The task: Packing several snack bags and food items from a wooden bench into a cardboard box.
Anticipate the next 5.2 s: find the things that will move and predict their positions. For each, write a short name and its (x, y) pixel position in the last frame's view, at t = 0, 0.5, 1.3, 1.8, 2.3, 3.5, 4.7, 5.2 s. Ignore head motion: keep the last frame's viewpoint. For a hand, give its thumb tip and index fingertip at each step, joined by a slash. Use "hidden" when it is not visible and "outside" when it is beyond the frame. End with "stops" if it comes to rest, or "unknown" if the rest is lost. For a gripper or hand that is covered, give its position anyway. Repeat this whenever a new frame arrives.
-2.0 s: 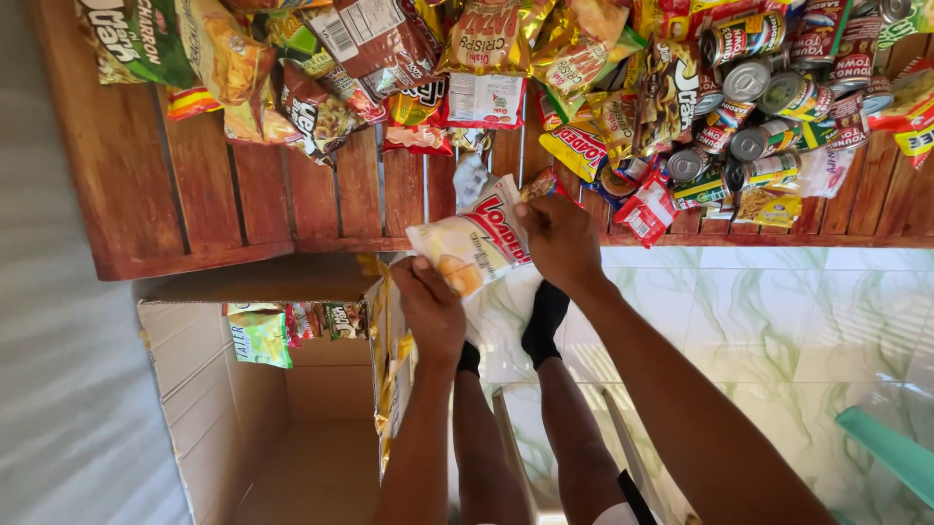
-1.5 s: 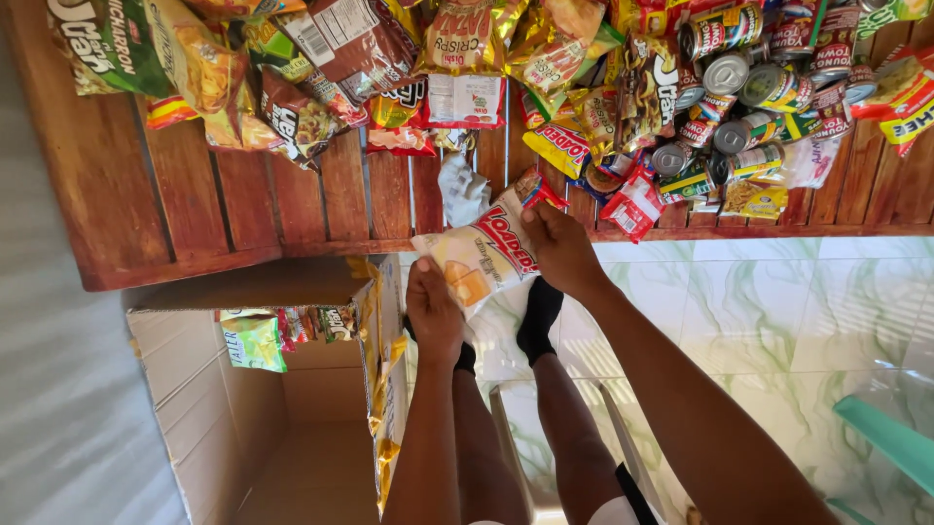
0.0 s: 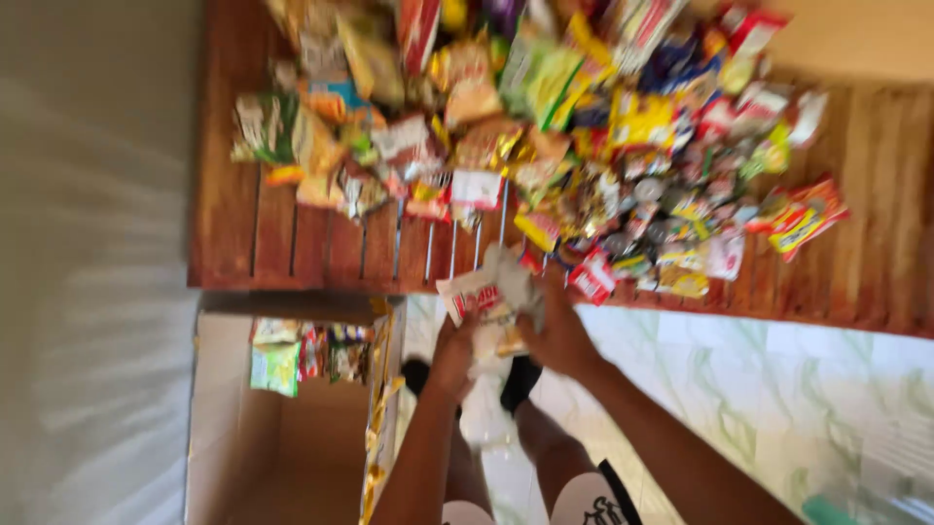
white Loaded snack bag: (482, 309) (470, 310) (588, 374) (541, 376) (524, 369) (537, 316) (555, 347) (493, 272)
pale gray wiping cloth: (514, 280) (482, 367) (627, 363) (547, 371) (524, 366) (558, 292) (541, 262) (510, 382)
left hand: (470, 307)/(481, 295) (457, 307)/(486, 292) (618, 410)/(608, 343) (583, 405)/(558, 332) (561, 395)/(550, 342) (499, 286)/(531, 289) (584, 361)/(565, 302) (457, 252)/(517, 256)
right hand: (523, 319)/(539, 276) (479, 393)/(478, 323) (619, 359)/(598, 304) (579, 371)/(539, 338) (543, 368)/(514, 323) (597, 315)/(553, 277) (547, 244)/(548, 239) (553, 373)/(518, 373)

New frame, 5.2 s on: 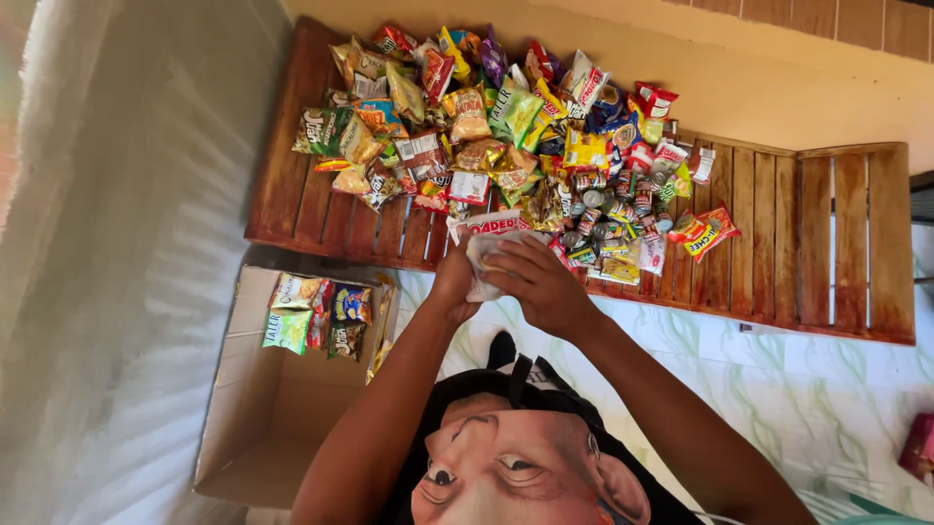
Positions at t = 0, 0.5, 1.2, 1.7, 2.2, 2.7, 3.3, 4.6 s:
white Loaded snack bag: (486, 245) (483, 244) (507, 255) (532, 280) (518, 250) (492, 282) (475, 268) (491, 251)
pale gray wiping cloth: (485, 265) (536, 248) (487, 243) (571, 232) (557, 252) (500, 248) (500, 255) (574, 202)
left hand: (464, 228)/(503, 237) (453, 222)/(486, 223) (494, 254)/(496, 237) (513, 263)/(525, 260) (499, 251)/(472, 223) (469, 247)/(512, 245) (477, 257)/(497, 247) (493, 251)/(505, 244)
right hand: (513, 284)/(491, 274) (555, 267)/(532, 253) (505, 263)/(485, 238) (581, 195)/(552, 208) (525, 259)/(539, 240) (498, 264)/(507, 234) (495, 286)/(497, 255) (557, 195)/(571, 197)

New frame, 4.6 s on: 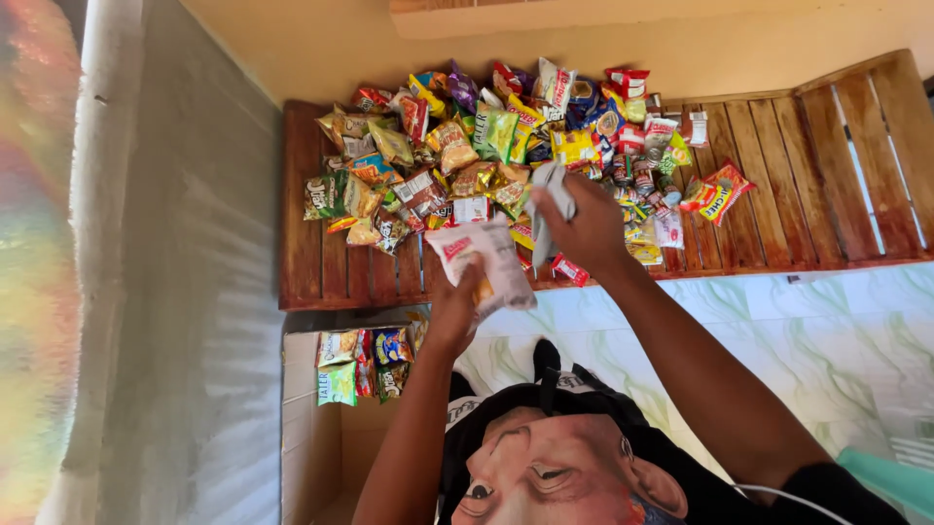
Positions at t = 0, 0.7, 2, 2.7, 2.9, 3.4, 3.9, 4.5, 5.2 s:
white Loaded snack bag: (482, 264) (454, 253) (453, 247) (518, 282) (503, 302) (477, 266) (449, 262) (473, 283) (485, 274)
pale gray wiping cloth: (550, 204) (528, 237) (498, 273) (518, 186) (468, 266) (510, 223) (511, 272) (511, 279) (514, 243)
left hand: (482, 263)/(494, 254) (430, 247)/(456, 237) (442, 253)/(447, 232) (511, 286)/(504, 261) (495, 290)/(499, 274) (454, 258)/(482, 248) (411, 264)/(440, 243) (458, 278)/(474, 258) (496, 269)/(466, 244)
right hand: (532, 200)/(547, 200) (531, 260)/(525, 233) (495, 286)/(501, 256) (500, 201)/(514, 176) (462, 275)/(451, 236) (503, 235)/(502, 195) (513, 288)/(518, 269) (484, 249)/(486, 220) (497, 243)/(515, 240)

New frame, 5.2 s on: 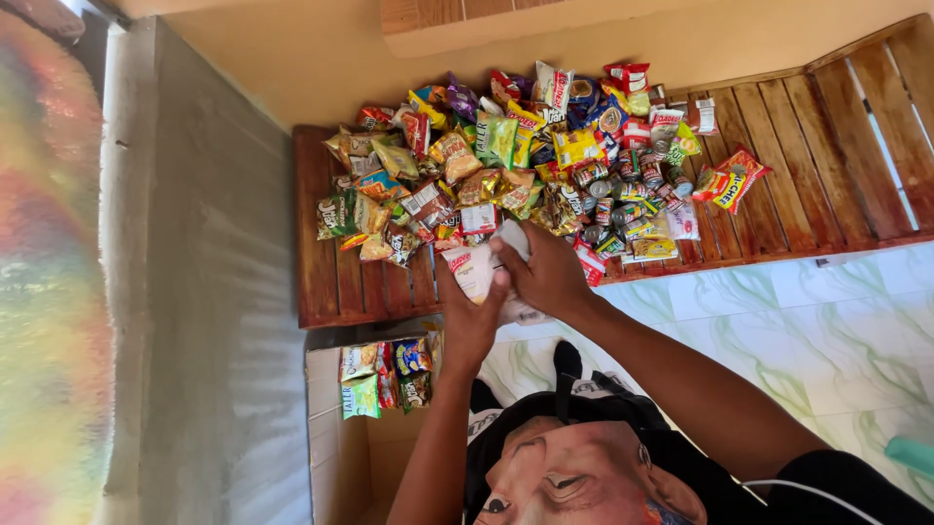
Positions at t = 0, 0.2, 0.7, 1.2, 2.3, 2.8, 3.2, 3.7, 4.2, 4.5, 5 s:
white Loaded snack bag: (482, 276) (496, 288) (520, 287) (512, 287) (484, 311) (522, 283) (515, 280) (502, 279) (476, 302) (447, 313) (406, 351)
pale gray wiping cloth: (511, 244) (539, 231) (527, 231) (515, 261) (529, 286) (516, 254) stops
left hand: (492, 271)/(462, 246) (517, 286)/(468, 252) (551, 315)/(505, 259) (542, 313)/(496, 269) (471, 297)/(464, 301) (513, 288)/(513, 266) (486, 285)/(492, 288) (460, 308)/(481, 301) (436, 314)/(450, 316) (411, 330)/(427, 332) (365, 375)/(369, 371)
right hand: (493, 244)/(512, 241) (532, 207)/(531, 223) (509, 210)/(517, 227) (501, 262)/(505, 248) (510, 285)/(519, 276) (525, 256)/(521, 269) (520, 249)/(518, 246) (498, 253)/(502, 255) (471, 266)/(483, 275) (433, 279)/(443, 282) (375, 348)/(389, 338)

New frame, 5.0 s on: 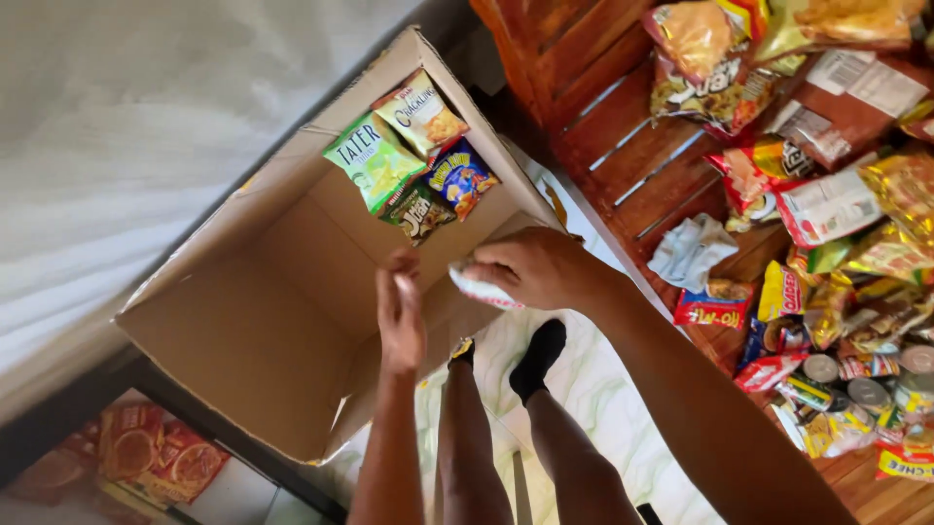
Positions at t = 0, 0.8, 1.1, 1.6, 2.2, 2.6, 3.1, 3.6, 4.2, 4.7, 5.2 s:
white Loaded snack bag: (486, 287) (423, 110) (432, 88) (430, 97) (376, 133) stops
red Okeji snack bag: (762, 172) (762, 172) (762, 172) (762, 172) (762, 172) (762, 172) (762, 172) (760, 288) (760, 329) (749, 330) (784, 373)
left hand: (402, 276)/(406, 263) (394, 111)/(390, 125) (377, 128)/(353, 116) (385, 136)/(370, 128) (479, 190)/(479, 188) (656, 223)/(657, 225) (683, 215)/(692, 209) (679, 302)/(685, 290) (672, 287)/(679, 303) (669, 290)/(658, 319) (677, 289)/(676, 270)
right hand: (471, 276)/(499, 272) (437, 118)/(444, 126) (452, 84)/(447, 92) (433, 107)/(431, 114) (485, 206)/(477, 198) (689, 276)/(689, 267) (764, 290)/(760, 278) (831, 291)/(805, 278) (784, 334)/(777, 328) (773, 327)/(767, 329) (734, 354)/(718, 349)

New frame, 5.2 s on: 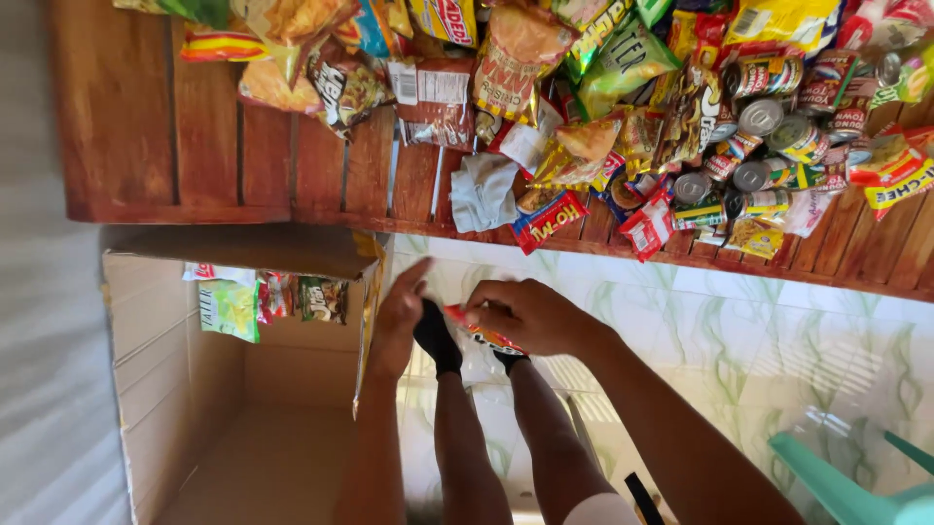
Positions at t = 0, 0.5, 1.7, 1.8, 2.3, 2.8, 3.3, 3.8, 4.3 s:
pale gray wiping cloth: (483, 191) (488, 187) outside (592, 521) outside outside outside outside outside
red Okeji snack bag: (483, 331) (434, 311) (416, 493) (390, 509) outside outside outside outside outside
left hand: (411, 284)/(416, 256) (450, 323)/(441, 292) (318, 487)/(423, 413) outside/(388, 434) outside outside outside outside outside
right hand: (472, 319)/(473, 314) (492, 189)/(512, 179) outside outside outside unknown

